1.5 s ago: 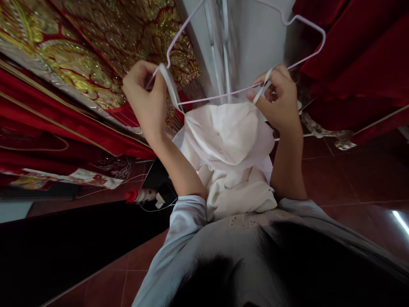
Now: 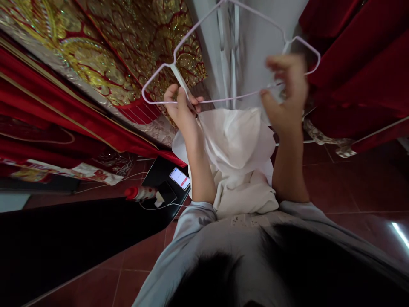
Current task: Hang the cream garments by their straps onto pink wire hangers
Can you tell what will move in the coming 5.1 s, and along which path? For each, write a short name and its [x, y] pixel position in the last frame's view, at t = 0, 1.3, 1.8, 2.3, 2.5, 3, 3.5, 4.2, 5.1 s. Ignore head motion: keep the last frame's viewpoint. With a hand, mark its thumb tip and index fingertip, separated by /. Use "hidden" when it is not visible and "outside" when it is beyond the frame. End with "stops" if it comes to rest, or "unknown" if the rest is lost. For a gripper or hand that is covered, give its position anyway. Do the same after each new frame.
pink wire hanger: [230, 55] [224, 57] [225, 54] [224, 53] [217, 54] [217, 61] [228, 57] [231, 53] [224, 54]
cream strappy garment: [235, 158] [232, 157] [236, 156] [238, 151] [241, 147] [236, 155] [227, 154] [232, 153] [231, 127]
left hand: [175, 92]/[175, 90] [167, 91]/[173, 87] [183, 90]/[186, 87] [177, 86]/[182, 87] [177, 87]/[182, 87] [178, 92]/[181, 87] [166, 91]/[157, 73] [184, 70]/[173, 86] [181, 66]/[170, 83]
right hand: [259, 95]/[259, 69] [233, 118]/[227, 102] [240, 103]/[241, 76] unknown

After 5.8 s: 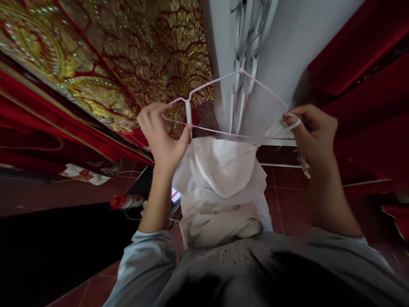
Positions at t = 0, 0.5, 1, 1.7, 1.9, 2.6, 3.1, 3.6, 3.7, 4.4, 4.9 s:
pink wire hanger: [236, 104] [239, 103] [239, 104] [244, 108] [243, 104] [241, 105] [242, 107] [246, 111] [245, 110] [249, 109] [253, 110]
cream strappy garment: [222, 188] [220, 183] [235, 186] [238, 191] [228, 188] [235, 184] [240, 184] [244, 185] [245, 186] [242, 187] [223, 188]
left hand: [196, 127]/[176, 112] [198, 125]/[194, 115] [209, 140]/[205, 136] [210, 156]/[209, 149] [161, 142]/[160, 126] [204, 143]/[208, 153] [204, 141]/[204, 153] [199, 147]/[202, 157] [196, 147]/[198, 155] [208, 143]/[211, 150] [159, 145]/[154, 140]
right hand: [285, 118]/[282, 121] [296, 109]/[284, 117] [302, 109]/[283, 110] [247, 154]/[242, 138] [249, 153]/[245, 142] [246, 160]/[242, 147] [286, 139]/[284, 135] [285, 109]/[295, 79] [287, 113]/[302, 81] [271, 152]/[268, 142] [260, 154]/[249, 148]

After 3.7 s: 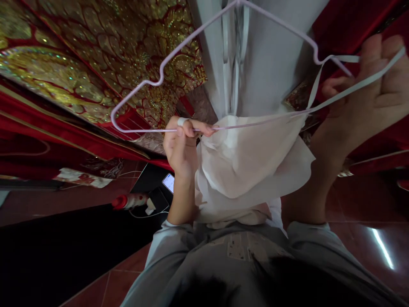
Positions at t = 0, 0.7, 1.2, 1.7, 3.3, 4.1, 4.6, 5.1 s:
pink wire hanger: [236, 70] [243, 73] [248, 75] [242, 74] [243, 74] [240, 74] [228, 75] [223, 77]
cream strappy garment: [246, 171] [243, 172] [222, 176] [225, 177] [242, 169] [232, 174] [225, 172] [237, 173]
left hand: [179, 125]/[188, 141] [196, 123]/[203, 135] [146, 137]/[139, 130] [196, 116]/[179, 98] [202, 115]/[205, 116] [144, 104]/[166, 96] [179, 116]/[193, 118] [193, 114]/[205, 123]
right hand: [292, 74]/[310, 26] [275, 127]/[270, 116] [261, 131]/[248, 126] [259, 131]/[249, 124] [291, 105]/[300, 89] [249, 136]/[248, 122] [233, 141]/[231, 122] [275, 123]/[293, 113]

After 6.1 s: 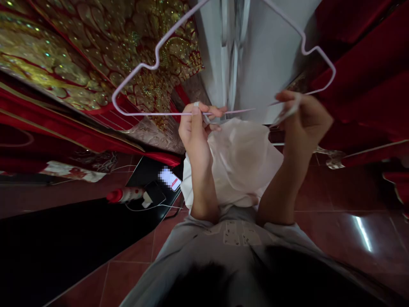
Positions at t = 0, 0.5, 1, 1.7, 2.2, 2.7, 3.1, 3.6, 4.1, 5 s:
pink wire hanger: [227, 58] [242, 56] [244, 54] [248, 53] [244, 55] [244, 54] [237, 59] [239, 59] [236, 59] [221, 59]
cream strappy garment: [240, 164] [224, 163] [224, 161] [229, 161] [247, 156] [237, 159] [228, 162] [224, 163] stops
left hand: [192, 101]/[203, 112] [143, 120]/[137, 108] [166, 100]/[155, 82] [171, 108]/[168, 103] [174, 109]/[168, 113] [178, 111]/[168, 112] [178, 112]/[167, 112] [193, 119]/[206, 131] [128, 108]/[136, 84] [158, 105]/[174, 109]
right hand: [249, 101]/[248, 92] [272, 106]/[257, 109] [259, 107]/[255, 111] [251, 116]/[253, 111] [328, 78]/[357, 47] [286, 84]/[294, 60] [236, 123]/[232, 117] [241, 117]/[238, 117] [236, 120]/[232, 118] [228, 122]/[224, 119]

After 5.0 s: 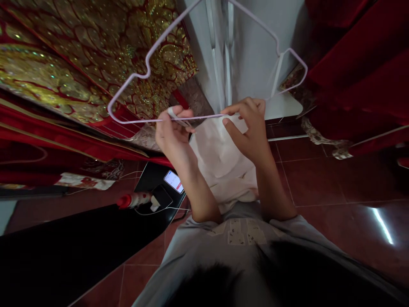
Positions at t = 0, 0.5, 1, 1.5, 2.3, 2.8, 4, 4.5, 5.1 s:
pink wire hanger: [211, 61] [210, 60] [214, 58] [219, 60] [210, 57] [216, 56] [226, 57] [226, 58] [216, 59]
cream strappy garment: [224, 162] [233, 159] [234, 158] [236, 159] [224, 161] [222, 159] [227, 158] [229, 160] [236, 156]
left hand: [155, 111]/[170, 113] [165, 108]/[189, 118] [164, 108]/[184, 120] [166, 107]/[185, 120] [131, 137]/[109, 123] [141, 116]/[105, 108] [161, 98]/[153, 98] [135, 93]/[124, 78] [159, 98]/[167, 107]
right hand: [225, 121]/[220, 119] [270, 102]/[278, 93] [291, 61]/[307, 12] [272, 93]/[269, 96] [245, 110]/[238, 113] [247, 110]/[242, 117] [244, 104]/[245, 113] [243, 107]/[243, 114] [324, 67]/[336, 46]

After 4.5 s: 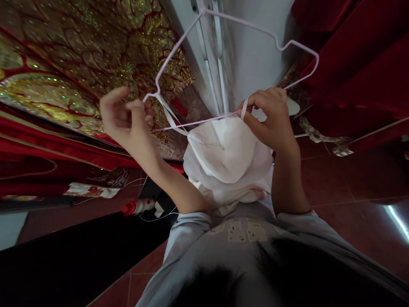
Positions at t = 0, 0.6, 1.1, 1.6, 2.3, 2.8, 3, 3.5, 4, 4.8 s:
pink wire hanger: [217, 68] [208, 69] [208, 71] [210, 74] [212, 71] [210, 72] [210, 73] [195, 74] [204, 73] [209, 71]
cream strappy garment: [227, 162] [233, 158] [229, 162] [228, 165] [222, 164] [217, 163] [218, 165] [222, 168] [224, 163] [227, 166]
left hand: [136, 105]/[126, 93] [158, 108]/[166, 116] [164, 111]/[169, 119] [172, 116]/[172, 118] [110, 118]/[116, 102] [104, 125]/[97, 104] [140, 126]/[130, 118] [144, 126]/[150, 117] [137, 122]/[145, 125] [138, 123]/[150, 128]
right hand: [236, 111]/[238, 117] [309, 70]/[318, 51] [261, 80]/[267, 70] [228, 137]/[220, 123] [227, 133]/[222, 121] [226, 132]/[221, 121] [224, 133]/[218, 121] [216, 136]/[210, 124] [258, 108]/[267, 87] [279, 81]/[292, 41]

